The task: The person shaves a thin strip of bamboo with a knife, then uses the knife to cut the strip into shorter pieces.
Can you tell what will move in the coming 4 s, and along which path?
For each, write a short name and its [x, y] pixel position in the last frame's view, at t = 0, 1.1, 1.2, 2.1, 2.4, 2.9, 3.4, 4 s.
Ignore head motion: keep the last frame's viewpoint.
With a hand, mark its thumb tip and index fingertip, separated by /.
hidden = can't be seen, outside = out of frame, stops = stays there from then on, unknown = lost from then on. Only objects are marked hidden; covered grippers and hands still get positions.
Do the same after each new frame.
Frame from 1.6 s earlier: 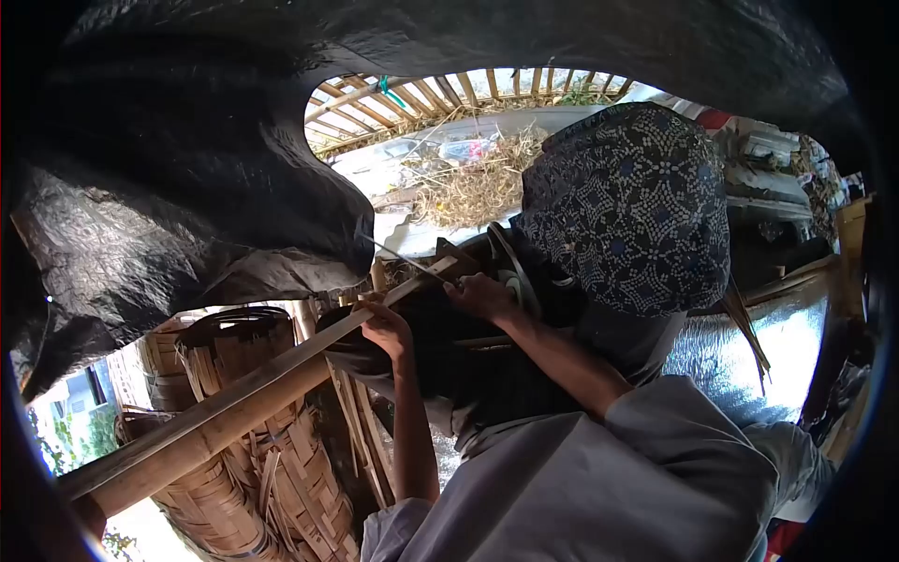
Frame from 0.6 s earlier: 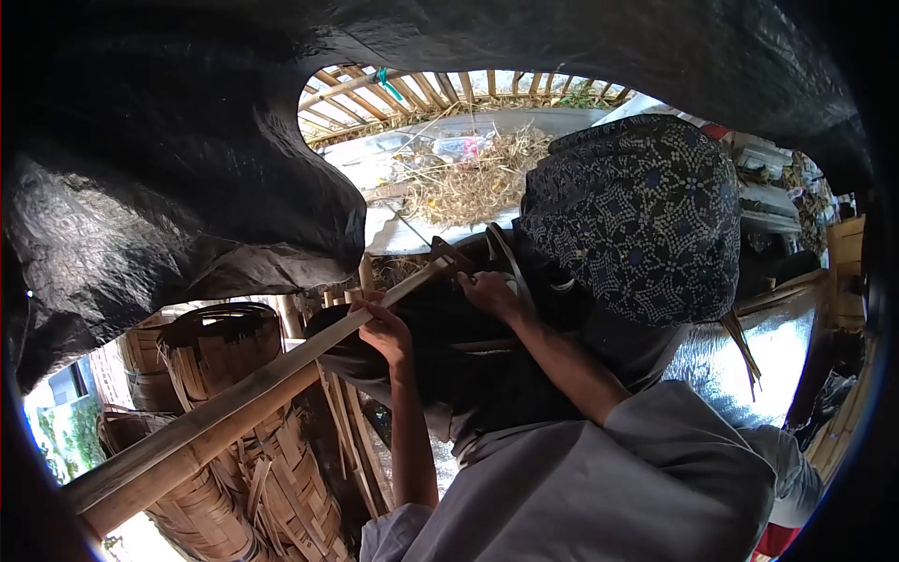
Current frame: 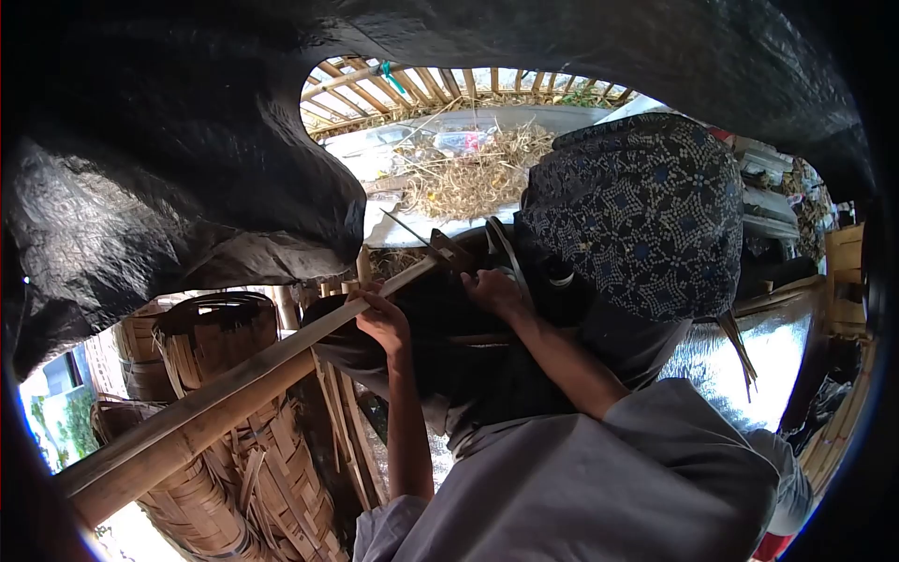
long bamboo strip: [288, 347] [287, 347] [286, 346] [285, 345] [287, 342] [289, 341] [289, 337] [280, 313]
long knife: [430, 246] [420, 230] [431, 245] [408, 243] [439, 247] [442, 248] stops
left hand: [366, 292]/[372, 294] [364, 296]/[371, 295] [364, 287]/[369, 287] [365, 291]/[370, 293] [365, 290]/[371, 292] [363, 288]/[368, 289] [365, 287]/[368, 286] [347, 283]/[348, 283]
right hand: [467, 277]/[483, 285] [457, 268]/[467, 273] [466, 272]/[481, 277] [449, 275]/[464, 278] [475, 278]/[490, 281] [477, 281]/[493, 285] [480, 278]/[497, 281] [484, 279]/[498, 282]

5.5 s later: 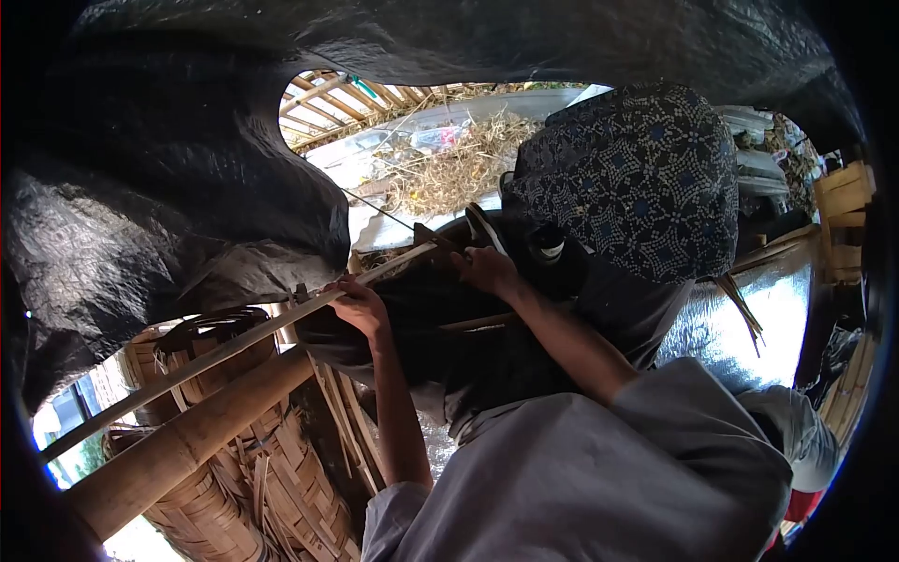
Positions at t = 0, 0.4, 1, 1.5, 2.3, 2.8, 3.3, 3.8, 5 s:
long bamboo strip: [274, 325] [269, 326] [266, 330] [276, 339] [277, 339] [281, 349] [281, 344] [279, 340] [267, 337]
long knife: [407, 226] [394, 235] [399, 228] [401, 217] [407, 230] [398, 215] [379, 217] [406, 234] [419, 229]
right hand: [454, 256]/[467, 258] [436, 256]/[451, 259] [444, 256]/[461, 258] [439, 243]/[455, 247] [447, 252]/[467, 258] [438, 240]/[454, 244] [419, 238]/[433, 245] [445, 253]/[464, 258] [457, 251]/[476, 254]

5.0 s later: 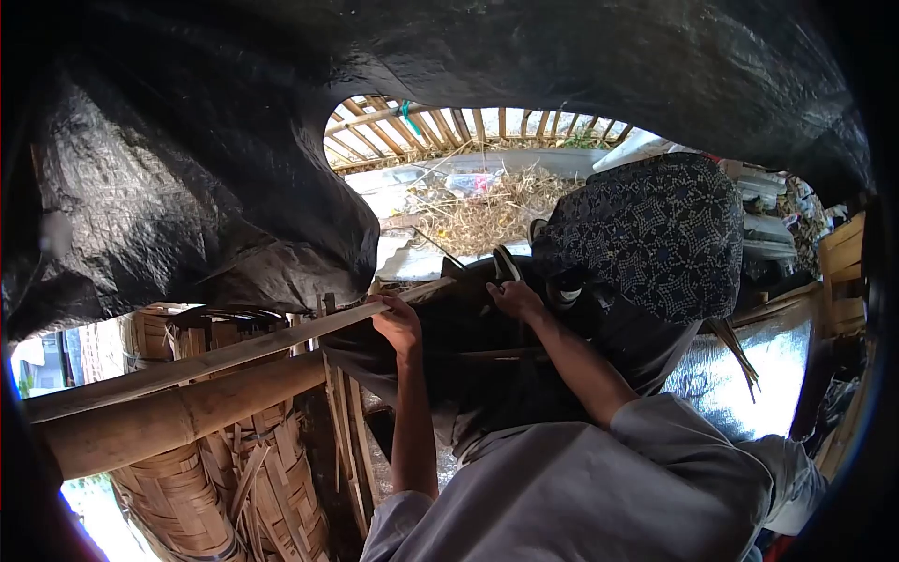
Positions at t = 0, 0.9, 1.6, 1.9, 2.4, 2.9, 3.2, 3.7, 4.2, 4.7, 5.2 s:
long bamboo strip: [298, 334] [313, 339] [312, 322] [324, 348] [320, 342] [318, 344] [318, 344] [309, 338] [274, 269] [260, 123] [226, 13]
long knife: [455, 261] [449, 252] [449, 269] [451, 264] [428, 242] [434, 258] [421, 254] [446, 273] [449, 222] [467, 233] [495, 280]
left hand: [384, 296]/[385, 298] [405, 290]/[393, 291] [397, 286]/[395, 286] [409, 290]/[408, 296] [400, 290]/[398, 289] [402, 294]/[396, 290] [403, 295]/[402, 293] [405, 294]/[406, 296] [394, 266]/[392, 261] [424, 229]/[427, 217] [372, 212]/[378, 199]
right hand: [489, 286]/[504, 292] [483, 287]/[495, 300] [483, 297]/[499, 304] [483, 294]/[498, 305] [471, 275]/[476, 286] [475, 292]/[490, 296] [469, 293]/[479, 300] [486, 297]/[500, 301] [482, 267]/[491, 292] [486, 308]/[502, 322] [507, 340]/[535, 361]

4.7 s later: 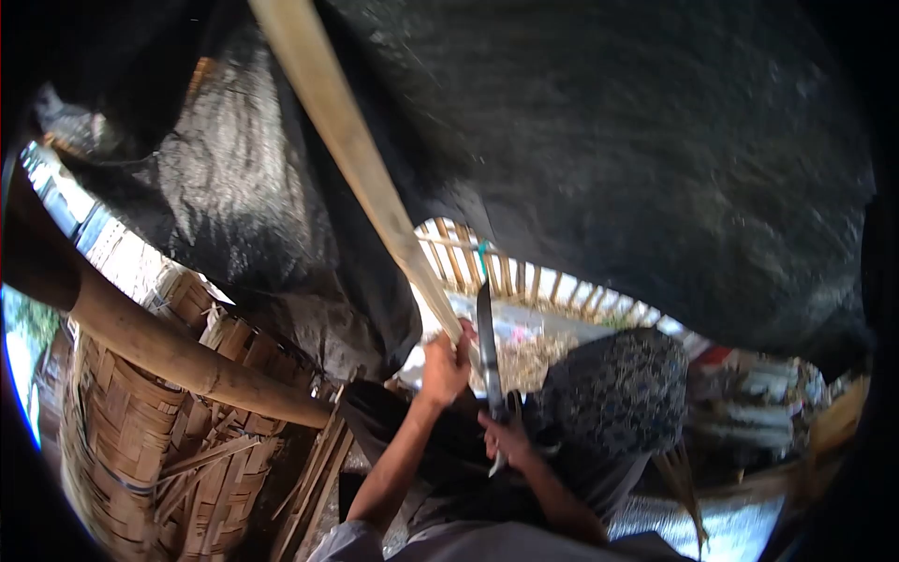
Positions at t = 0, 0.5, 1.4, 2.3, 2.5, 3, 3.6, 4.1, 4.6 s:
long bamboo strip: [393, 225] [405, 145] [413, 135] [362, 382] [363, 403] [418, 397] [367, 352] [392, 302] [398, 361]
long knife: [489, 358] [495, 396] [544, 330] [560, 331] [561, 333] [500, 351] [483, 330] [462, 333] [505, 375]
left hand: [463, 338]/[468, 331] [438, 313]/[445, 307] [430, 243]/[429, 253] [345, 403]/[318, 417] [365, 405]/[351, 394] [393, 401]/[393, 405] [484, 461]/[484, 433] [458, 326]/[456, 308] [339, 300]/[350, 333]
right hand: [481, 416]/[488, 431] [487, 443]/[502, 465] [537, 408]/[539, 418] [541, 396]/[545, 408] [541, 395]/[544, 407] [484, 408]/[498, 402] [470, 398]/[480, 392] [464, 410]/[471, 396] [483, 414]/[488, 416]

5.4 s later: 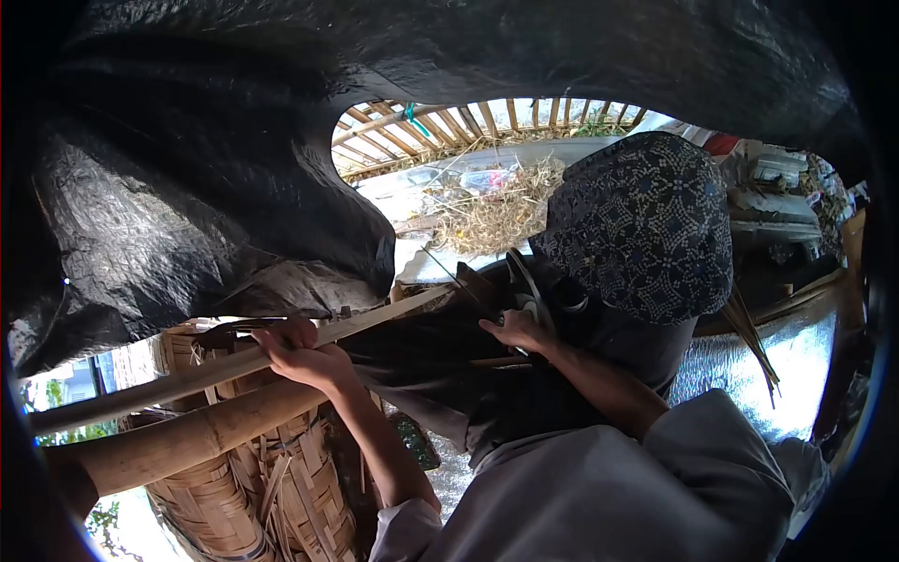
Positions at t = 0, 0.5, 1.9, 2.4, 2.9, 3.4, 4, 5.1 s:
long bamboo strip: [267, 355] [286, 359] [312, 370] [309, 362] [313, 364] [312, 360] [293, 357] [332, 342]
long knife: [458, 282] [446, 281] [432, 289] [418, 297] [457, 274] [463, 278] [402, 297] [442, 268]
left hand: [249, 334]/[284, 351] [256, 347]/[285, 352] [265, 367]/[304, 376] [260, 369]/[297, 368] [261, 372]/[300, 375] [263, 372]/[305, 372] [252, 356]/[293, 362] [278, 355]/[331, 354]
right hand: [480, 322]/[506, 338] [478, 307]/[499, 314] [470, 309]/[484, 315] [445, 317]/[459, 326] [490, 304]/[507, 312] [496, 302]/[510, 312] [436, 341]/[446, 326] [471, 313]/[492, 330]

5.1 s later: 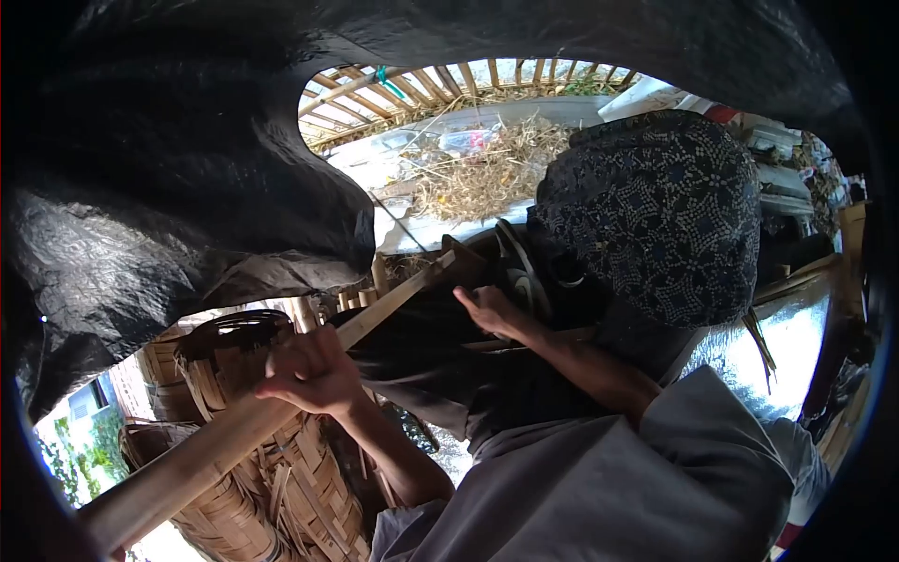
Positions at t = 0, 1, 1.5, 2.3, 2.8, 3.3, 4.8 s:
long bamboo strip: [302, 368] [284, 371] [285, 367] [284, 365] [290, 378] [286, 375] [275, 359]
long knife: [421, 249] [418, 260] [427, 255] [420, 264] [433, 257] [440, 259] [406, 268]
left hand: [246, 394]/[303, 380] [224, 389]/[264, 381] [226, 386]/[243, 355] [230, 384]/[266, 379] [246, 402]/[265, 380] [243, 399]/[261, 380] [228, 373]/[258, 360]
right hand: [455, 296]/[480, 312] [453, 284]/[470, 302] [459, 280]/[479, 295] [451, 286]/[470, 303] [467, 281]/[489, 292] [466, 281]/[488, 295] [444, 289]/[466, 296]

